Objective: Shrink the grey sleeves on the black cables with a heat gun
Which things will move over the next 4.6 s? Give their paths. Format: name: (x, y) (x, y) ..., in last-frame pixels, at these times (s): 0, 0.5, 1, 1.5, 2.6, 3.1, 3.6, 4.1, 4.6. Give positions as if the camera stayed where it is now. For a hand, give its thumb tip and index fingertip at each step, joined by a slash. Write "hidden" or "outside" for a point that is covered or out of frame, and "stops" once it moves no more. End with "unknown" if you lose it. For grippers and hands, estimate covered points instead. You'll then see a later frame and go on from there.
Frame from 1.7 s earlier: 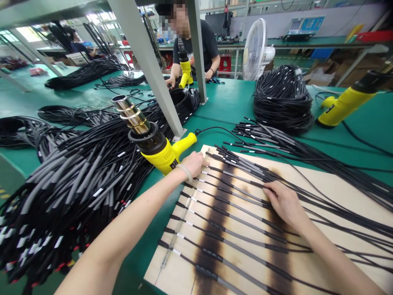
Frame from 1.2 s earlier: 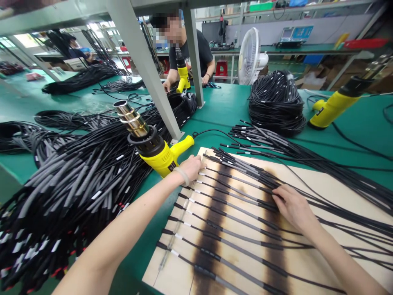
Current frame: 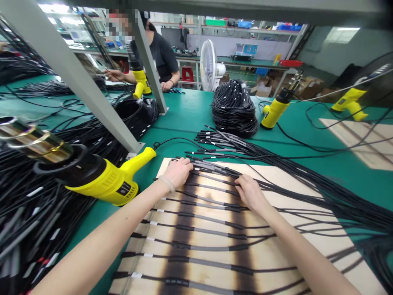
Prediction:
black cable with grey sleeve: hidden hidden hidden (214, 172) (211, 183) (210, 185) (211, 186) (214, 183) (213, 180)
left hand: (189, 170)/(191, 172) (190, 160)/(191, 154) (193, 167)/(193, 164) (192, 166)/(195, 159) (177, 175)/(182, 178) (161, 177)/(169, 173) (163, 180)/(174, 179) (162, 179)/(171, 179) (161, 176)/(172, 176)
right hand: (239, 186)/(235, 186) (244, 172)/(244, 167) (243, 180)/(239, 180) (242, 176)/(239, 175) (235, 191)/(232, 189) (228, 190)/(226, 190) (231, 192)/(229, 191) (237, 190)/(233, 194) (244, 183)/(236, 184)

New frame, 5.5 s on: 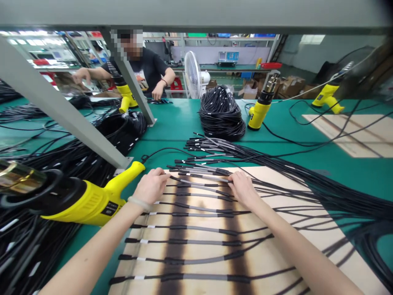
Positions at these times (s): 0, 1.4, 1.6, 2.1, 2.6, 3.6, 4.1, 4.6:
black cable with grey sleeve: (204, 178) (204, 184) (203, 184) (203, 185) (203, 185) (202, 184) (201, 193) (201, 193)
right hand: (231, 183)/(229, 182) (237, 191)/(235, 189) (234, 190)/(232, 187) (224, 189)/(222, 186) (219, 188)/(217, 187) (213, 185)/(211, 184) (202, 174)/(198, 172) (214, 191)/(215, 189)

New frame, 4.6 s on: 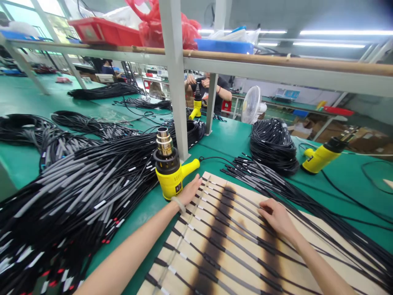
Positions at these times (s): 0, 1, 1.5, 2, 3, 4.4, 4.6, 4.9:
right hand: (260, 209)/(261, 208) (258, 217)/(261, 214) (259, 216)/(261, 218) (272, 224)/(272, 225) (268, 213)/(268, 215) (249, 218)/(248, 219) (248, 219)/(247, 217) (239, 226)/(239, 228)

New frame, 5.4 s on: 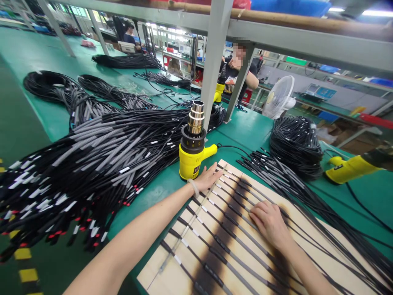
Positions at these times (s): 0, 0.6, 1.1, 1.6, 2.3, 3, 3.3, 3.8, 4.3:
left hand: (223, 171)/(219, 164) (219, 168)/(220, 163) (219, 169)/(221, 164) (219, 169)/(220, 164) (221, 169)/(219, 163) (211, 185)/(211, 175) (212, 184)/(212, 175) (213, 186)/(213, 176) (202, 196)/(204, 181)
right hand: (252, 213)/(251, 216) (246, 218)/(246, 223) (239, 225)/(239, 229) (214, 204)/(214, 207) (245, 216)/(244, 215) (244, 239)/(243, 235) (238, 229)/(238, 225) (239, 227)/(237, 227) (235, 250)/(233, 247)

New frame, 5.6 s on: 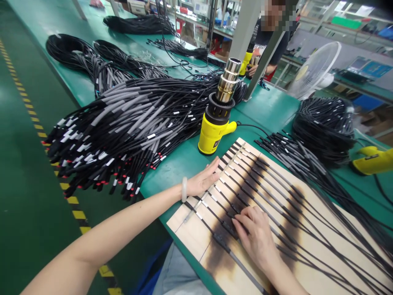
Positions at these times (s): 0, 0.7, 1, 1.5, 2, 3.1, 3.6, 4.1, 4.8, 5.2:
yellow heat gun: (214, 129) (214, 129) (214, 129) (214, 129) (214, 129) (214, 129) (214, 129) (214, 129) (236, 98) (309, 91)
left hand: (220, 175)/(221, 160) (212, 187)/(215, 166) unknown
right hand: (238, 219)/(234, 219) (233, 230)/(229, 231) (232, 232)/(229, 227) (230, 234)/(227, 229) (224, 245)/(223, 248) (243, 214)/(239, 211) (241, 215)/(238, 211) (245, 220)/(243, 215) (314, 234)/(308, 231) outside/(379, 214)

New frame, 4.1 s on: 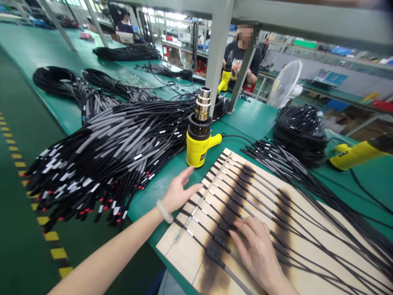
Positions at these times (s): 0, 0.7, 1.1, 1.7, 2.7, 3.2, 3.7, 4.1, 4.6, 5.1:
yellow heat gun: (198, 146) (213, 119) (260, 115) (376, 111) (311, 128) (307, 128) (308, 128) (307, 127) (304, 126) (302, 125)
left hand: (201, 182)/(194, 165) (219, 135)/(209, 116) (254, 115)/(261, 92) (252, 118)/(254, 86) (225, 150)/(222, 146) (225, 151)/(223, 147) unknown
right hand: (237, 232)/(234, 227) (300, 238)/(296, 235) (377, 229)/(349, 210) (334, 133)/(331, 117) (280, 139)/(303, 131) (278, 140)/(300, 130) (278, 140)/(300, 130) (276, 140)/(299, 130) (272, 139)/(296, 130) (270, 140)/(293, 129)

